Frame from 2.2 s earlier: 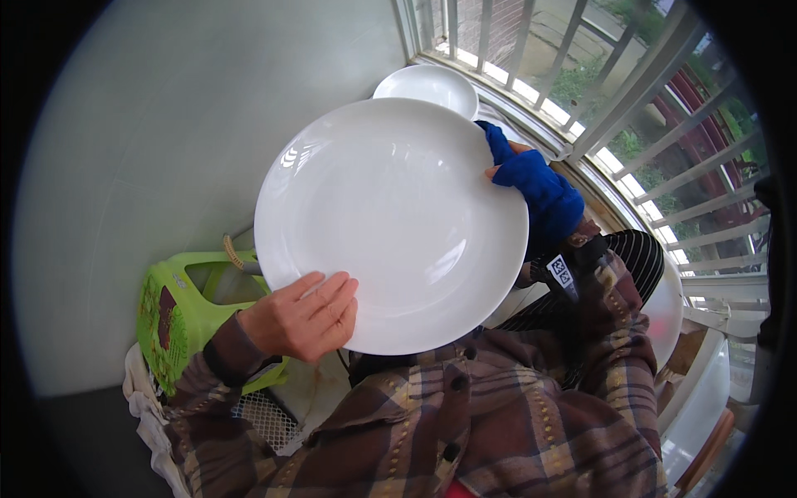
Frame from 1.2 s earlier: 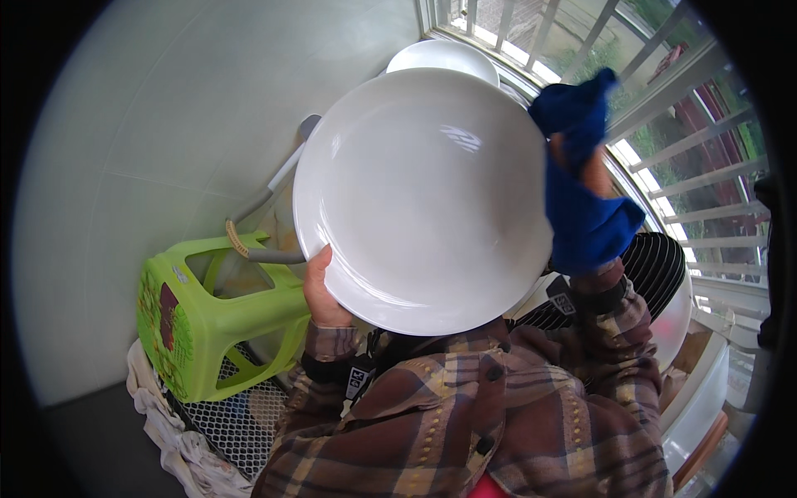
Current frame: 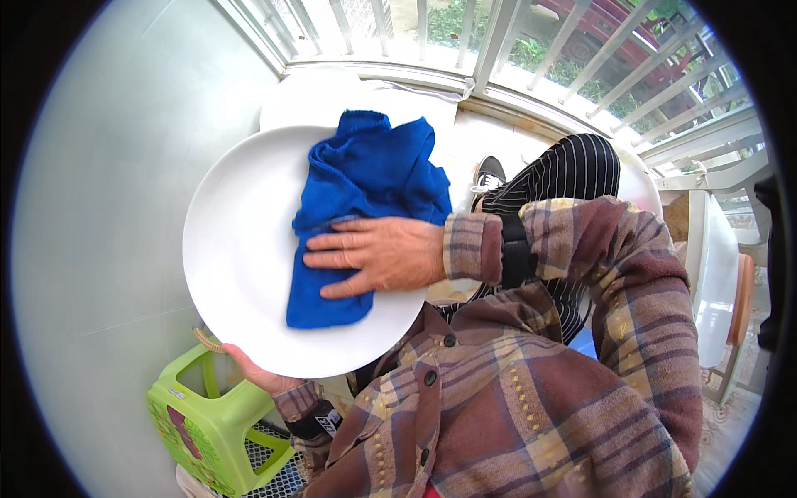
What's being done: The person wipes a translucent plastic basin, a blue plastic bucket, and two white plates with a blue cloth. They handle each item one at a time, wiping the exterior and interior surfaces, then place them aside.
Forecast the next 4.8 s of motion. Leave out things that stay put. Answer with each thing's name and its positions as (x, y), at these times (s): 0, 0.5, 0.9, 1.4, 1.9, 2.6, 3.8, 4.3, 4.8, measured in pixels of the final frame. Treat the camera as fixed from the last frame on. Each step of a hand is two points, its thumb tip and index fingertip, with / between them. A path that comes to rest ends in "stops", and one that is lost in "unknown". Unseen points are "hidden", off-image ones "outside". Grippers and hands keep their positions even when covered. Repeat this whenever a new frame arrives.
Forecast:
large white plate: (309, 251) (314, 235) (363, 178) (407, 161) (410, 154) stops
large white plate: (314, 105) (314, 105) (314, 105) (314, 105) (314, 105) (314, 105) (307, 104) (297, 118) (240, 106)
blue cloth: (364, 199) (457, 175) (463, 249) (463, 256) (457, 238) (452, 237) (446, 233) (447, 232) (470, 197)
left hand: (222, 344)/(238, 303) (204, 328)/(220, 293) (250, 218)/(271, 206) (360, 191)/(368, 186) (372, 189)/(380, 185) (369, 184)/(374, 191) (313, 155)/(319, 161) (279, 162)/(278, 162) (189, 179)/(200, 169)
right hand: (359, 285)/(325, 292) (422, 130)/(416, 127) (435, 207)/(428, 223) (459, 220)/(454, 234) (459, 212)/(455, 223) (457, 215)/(455, 223) (447, 211)/(448, 222) (447, 205)/(443, 213) (504, 141)/(469, 148)

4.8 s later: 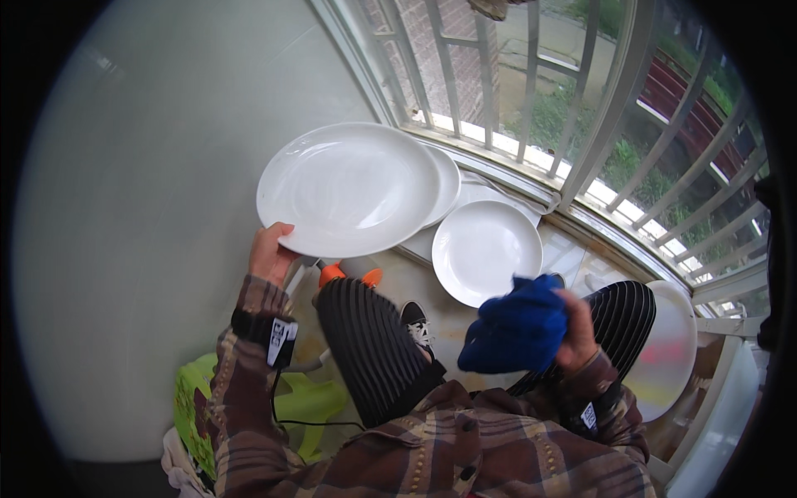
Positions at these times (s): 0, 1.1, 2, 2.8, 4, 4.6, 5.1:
large white plate: (349, 189) (297, 343) (351, 322) (336, 350) (395, 324) (393, 320) (391, 328)
blue cloth: (516, 329) (410, 246) (437, 219) (347, 341) (503, 256) (471, 408) (523, 306)
left hand: (288, 226)/(299, 217) (341, 357)/(340, 322) (338, 364)/(335, 336) (305, 353)/(328, 325) (317, 343)/(319, 326) (314, 352)/(327, 339) (321, 354)/(320, 332)
right hand: (557, 288)/(528, 285) (410, 254)/(398, 205) (440, 243)/(420, 210) (346, 362)/(316, 323) (512, 274)/(484, 251) (499, 415)/(463, 388) (533, 274)/(505, 269)

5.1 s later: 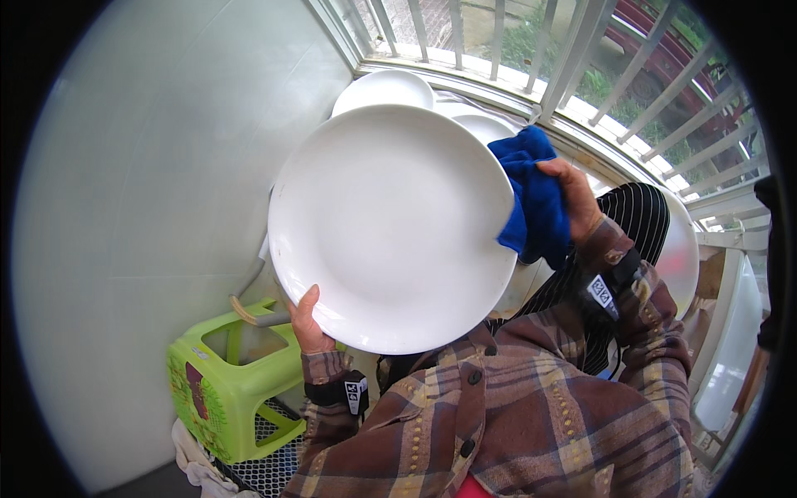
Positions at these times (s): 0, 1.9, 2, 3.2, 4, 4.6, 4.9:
large white plate: (392, 229) (422, 234) (423, 234) (414, 236) (409, 239) (402, 240) (390, 241)
blue cloth: (532, 197) (347, 226) (348, 227) (426, 223) (453, 270) hidden hidden
left hand: (313, 289)/(308, 266) (331, 268)/(331, 252) (331, 269)/(330, 254) (325, 276)/(327, 260) (327, 275)/(331, 259) (322, 283)/(321, 264) (316, 301)/(307, 272)
right hand: (539, 160)/(506, 161) (374, 297)/(339, 242) (377, 303)/(338, 255) (470, 202)/(460, 185) (453, 246)/(452, 232) unknown

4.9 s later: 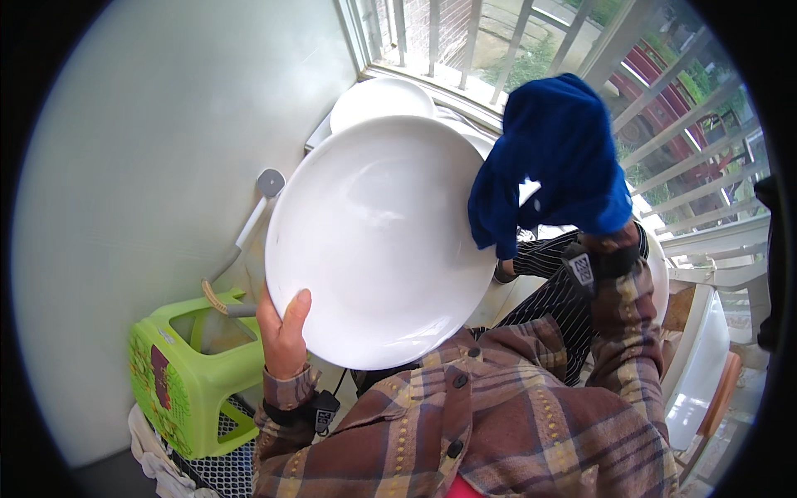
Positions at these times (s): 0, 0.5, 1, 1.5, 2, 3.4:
large white plate: (382, 243) (418, 264) (367, 261) (382, 174) (359, 341) (367, 256)
blue cloth: hidden hidden hidden (557, 246) (556, 297) (486, 246)
left hand: (301, 294)/(293, 264) (330, 305)/(322, 264) (285, 328)/(271, 303) (286, 242)/(285, 231) (241, 254)/(260, 248) (256, 297)/(281, 278)

